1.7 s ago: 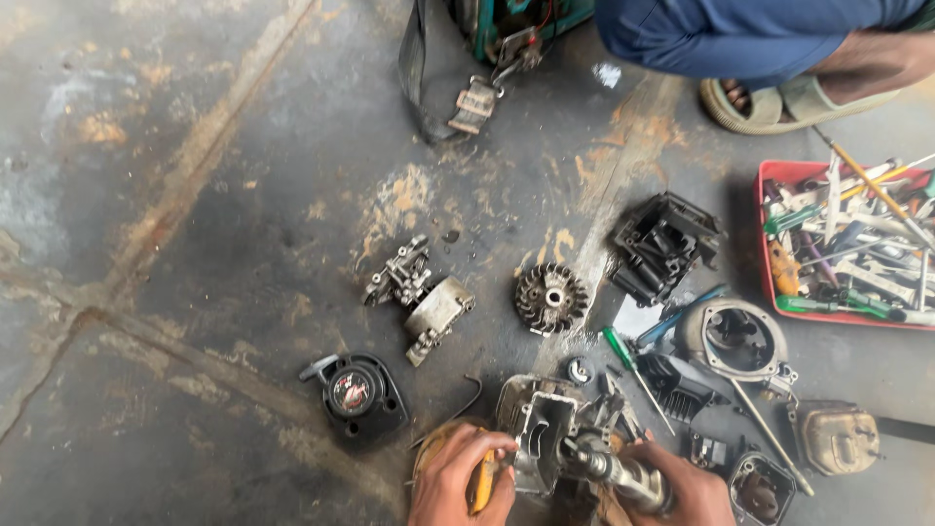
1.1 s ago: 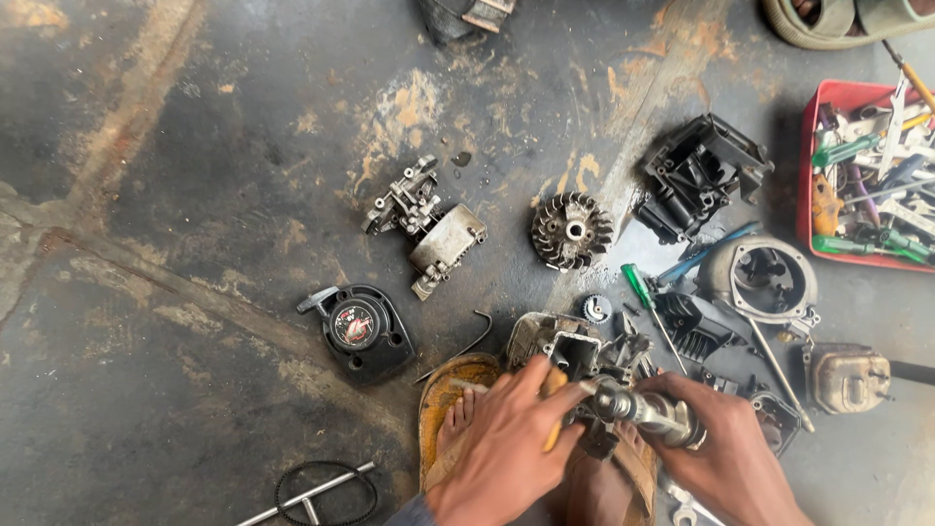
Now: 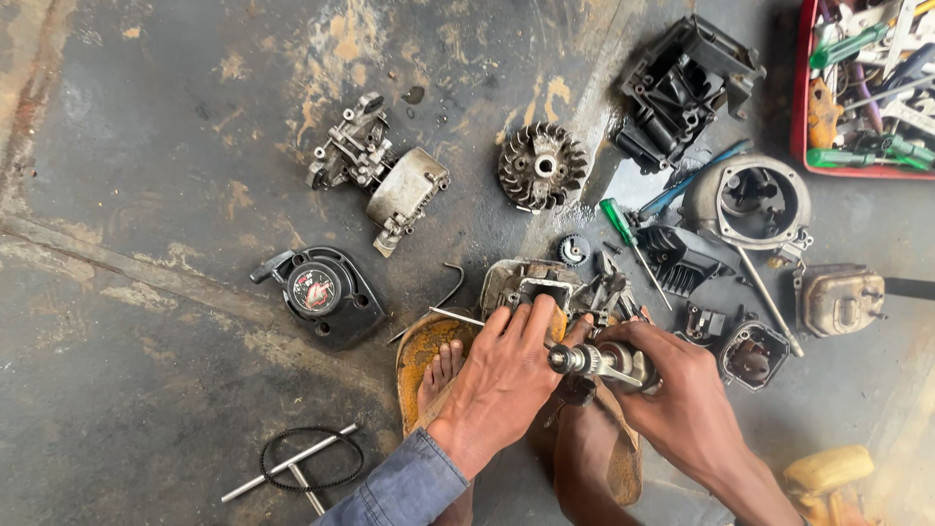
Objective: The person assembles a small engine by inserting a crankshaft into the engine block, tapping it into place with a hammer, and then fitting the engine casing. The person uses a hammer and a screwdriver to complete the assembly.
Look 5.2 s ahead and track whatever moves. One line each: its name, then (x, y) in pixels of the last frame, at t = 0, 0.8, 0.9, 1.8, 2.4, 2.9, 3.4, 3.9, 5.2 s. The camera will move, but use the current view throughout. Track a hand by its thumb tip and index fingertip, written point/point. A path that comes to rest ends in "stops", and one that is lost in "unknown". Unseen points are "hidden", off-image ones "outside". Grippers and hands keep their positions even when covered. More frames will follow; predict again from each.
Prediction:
steel crankshaft with gear: (605, 364) (592, 367) (593, 369) (588, 384) (579, 378) (560, 391) (559, 392) (568, 398) (579, 396)
open aluminium engine block: (533, 289) (539, 307) (539, 307) (539, 307) (539, 307) (567, 308) (576, 312) (581, 317) (585, 326)
yellow T-handle driver: (557, 327) (508, 374) (492, 381) (518, 358) (508, 364) (549, 268) (555, 270) (562, 267) (568, 270)
left hand: (559, 358)/(581, 316) (514, 400)/(533, 379) (521, 389)/(528, 367) (576, 408)/(548, 367) (580, 395)/(556, 349) (576, 331)/(585, 291) (559, 331)/(578, 293) (557, 333)/(578, 287) (569, 337)/(585, 296)
right hand: (611, 380)/(611, 336) (623, 390)/(604, 336) (622, 392)/(605, 338) (632, 413)/(597, 344) (628, 408)/(598, 339) (612, 422)/(583, 347) (611, 422)/(577, 341) (625, 430)/(581, 345) (625, 424)/(595, 340)

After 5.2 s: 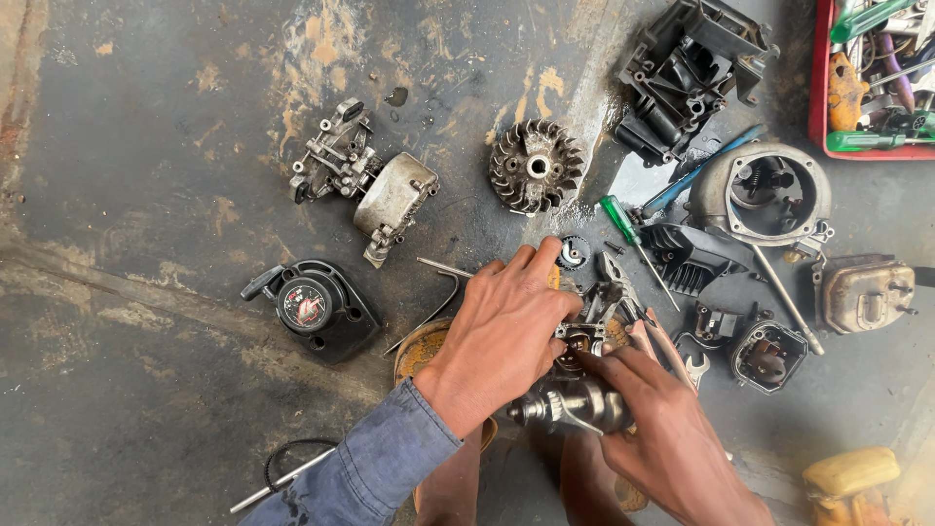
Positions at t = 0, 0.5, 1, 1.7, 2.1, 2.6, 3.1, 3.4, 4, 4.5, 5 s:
steel crankshaft with gear: (570, 405) (582, 395) (580, 391) (587, 387) (591, 381) (604, 380) (606, 379) (609, 372) (570, 345) hidden hidden
open aluminium engine block: (579, 329) (581, 329) (572, 331) (538, 325) stops
yellow T-handle driver: (554, 278) (564, 277) (557, 279) (508, 383) (531, 464) (552, 441) (567, 425) hidden hidden hidden hidden
left hand: (558, 346)/(572, 304) (554, 343)/(575, 320) (552, 350)/(569, 318) (558, 368)/(564, 341) (567, 464)/(568, 437) (587, 451)/(631, 434) (594, 432)/(625, 419) (630, 408)/(624, 375) (512, 383)/(532, 345) (544, 386)/(559, 342) (541, 376)/(543, 340)
right hand: (617, 431)/(585, 348) (624, 418)/(594, 353) (619, 415)/(593, 362) (622, 408)/(584, 358) (624, 404)/(582, 356) (599, 413)/(583, 354) (580, 410)/(585, 349) (580, 378)/(567, 308) (591, 361)/(572, 297) (600, 357)/(576, 292) (605, 350)/(579, 289)

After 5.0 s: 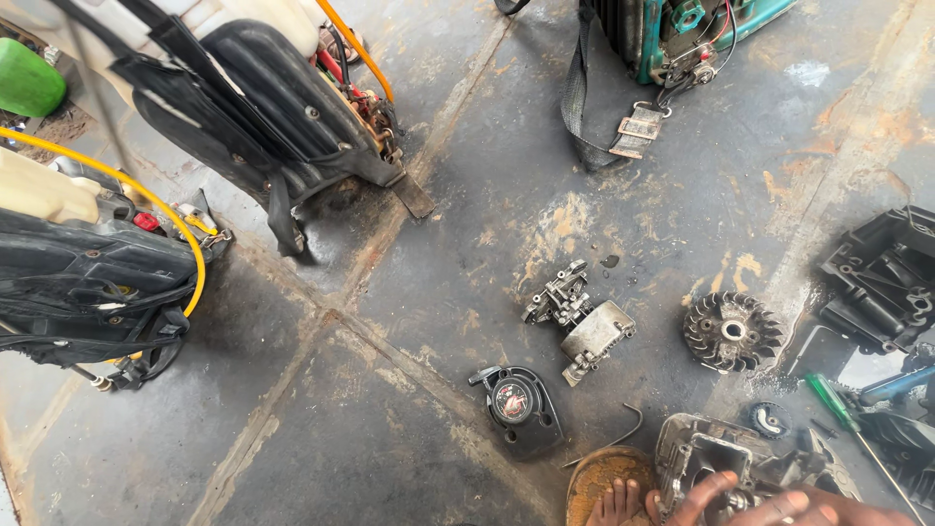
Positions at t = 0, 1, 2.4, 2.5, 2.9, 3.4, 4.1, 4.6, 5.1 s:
yellow T-handle driver: hidden (837, 514) (855, 520) (852, 521) (858, 525) (852, 519) (843, 524) (829, 524) (822, 523)
pink-handled pliers: (836, 470) (836, 470) (836, 470) (836, 470) (836, 470) (836, 470) (850, 507) outside outside
left hand: outside/(727, 499) (807, 520)/(830, 501) (821, 524)/(861, 497) outside/(864, 499) outside/(863, 508) outside/(866, 491) outside/(864, 498) outside/(837, 471) outside/(817, 468)
right hand: outside/(773, 469) outside/(796, 515) outside/(796, 512) outside/(797, 514) outside/(807, 524) outside/(826, 502) outside outside outside

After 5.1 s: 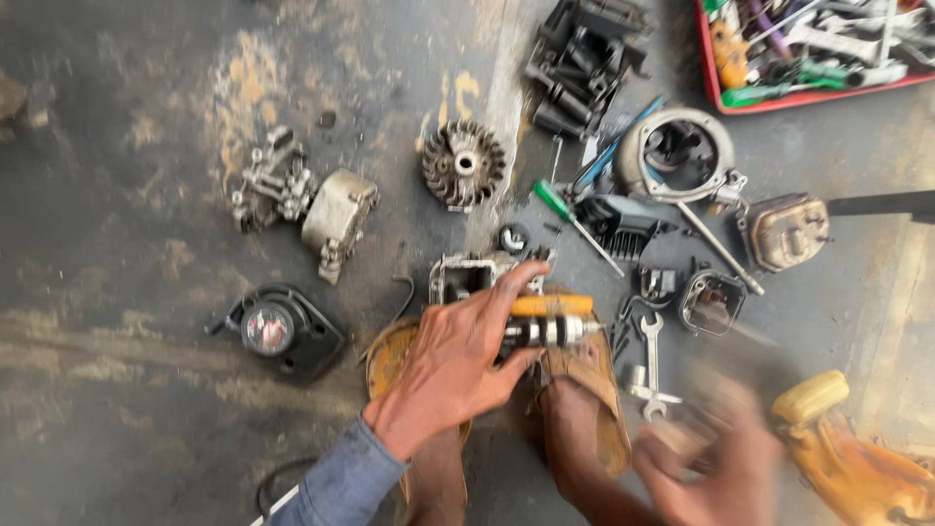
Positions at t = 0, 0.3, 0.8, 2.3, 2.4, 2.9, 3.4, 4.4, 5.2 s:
steel crankshaft with gear: (552, 330) (535, 319) (540, 319) (541, 357) (537, 357) (512, 366) (508, 351) (504, 295) (529, 308)
yellow T-handle driver: (551, 305) (544, 299) (543, 304) (410, 356) (410, 372) (414, 368) (415, 319) (389, 251) (526, 319)
pink-handled pliers: (723, 383) (639, 333) (625, 334) (611, 280) (604, 270) (615, 271) (643, 229) (596, 187) (698, 305)
left hand: (534, 355)/(538, 261) (531, 347)/(532, 253) (529, 350)/(532, 261) (454, 343)/(434, 311) (465, 372)/(430, 332) (459, 387)/(433, 349) (455, 353)/(442, 319) (418, 276)/(427, 252) (519, 326)/(533, 304)
right hand: (654, 419)/(685, 381) (638, 406)/(675, 398) (640, 422)/(668, 383) (570, 360)/(583, 320) (560, 350)/(578, 311) (559, 356)/(581, 311) (573, 333)/(604, 293) (559, 288)/(578, 222) (622, 382)/(653, 343)

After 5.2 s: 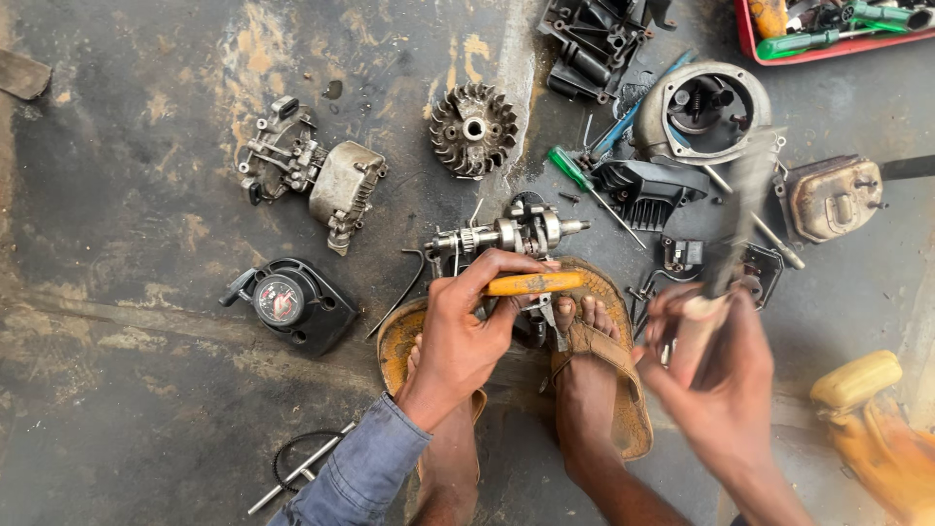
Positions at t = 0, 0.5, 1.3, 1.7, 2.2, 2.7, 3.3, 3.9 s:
yellow T-handle driver: (533, 283) (520, 301) (537, 317) (534, 326) (532, 321) (546, 312) (521, 315) (491, 260)
pink-handled pliers: (728, 263) (608, 342) (620, 345) (610, 346) (612, 358) (751, 496) (577, 331) (621, 245)
left hand: (526, 291)/(541, 266) (504, 309)/(524, 277) (496, 318)/(528, 287) (500, 325)/(532, 291) (497, 323)/(529, 289) (496, 321)/(528, 289) (496, 319)/(521, 286) (501, 290)/(510, 269)
right hand: (642, 354)/(678, 311) (613, 403)/(652, 379) (635, 402)/(683, 374) (626, 411)/(665, 374) (620, 410)/(657, 371) (611, 395)/(638, 361) (594, 402)/(634, 376) (634, 334)/(665, 306)

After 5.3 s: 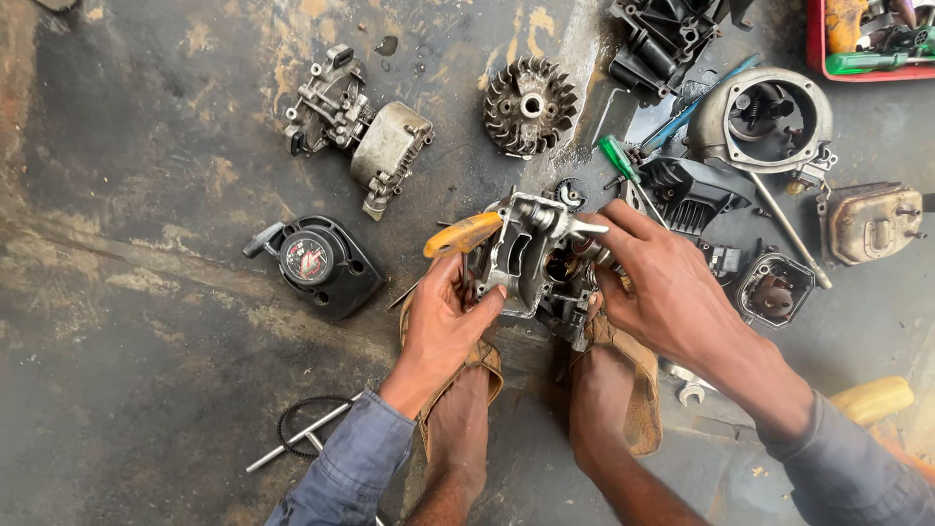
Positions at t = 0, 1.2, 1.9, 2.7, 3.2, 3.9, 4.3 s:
steel crankshaft with gear: (573, 234) (543, 263) (554, 257) (551, 263) (556, 265) (592, 246) (588, 243)
yellow T-handle driver: (463, 234) (471, 223) (471, 223) (471, 223) (470, 225) (383, 299) (374, 339)
left hand: (505, 289)/(499, 242) (497, 286)/(497, 242) (505, 282)/(494, 219) (506, 287)/(495, 217) (506, 288)/(493, 217) (388, 333)/(388, 316) (360, 372)/(357, 356)
right hand: (608, 276)/(576, 220) (578, 307)/(565, 258) (582, 300)/(572, 246) (576, 310)/(574, 240) (578, 312)/(578, 246) (603, 284)/(597, 236) (586, 275)/(594, 216)

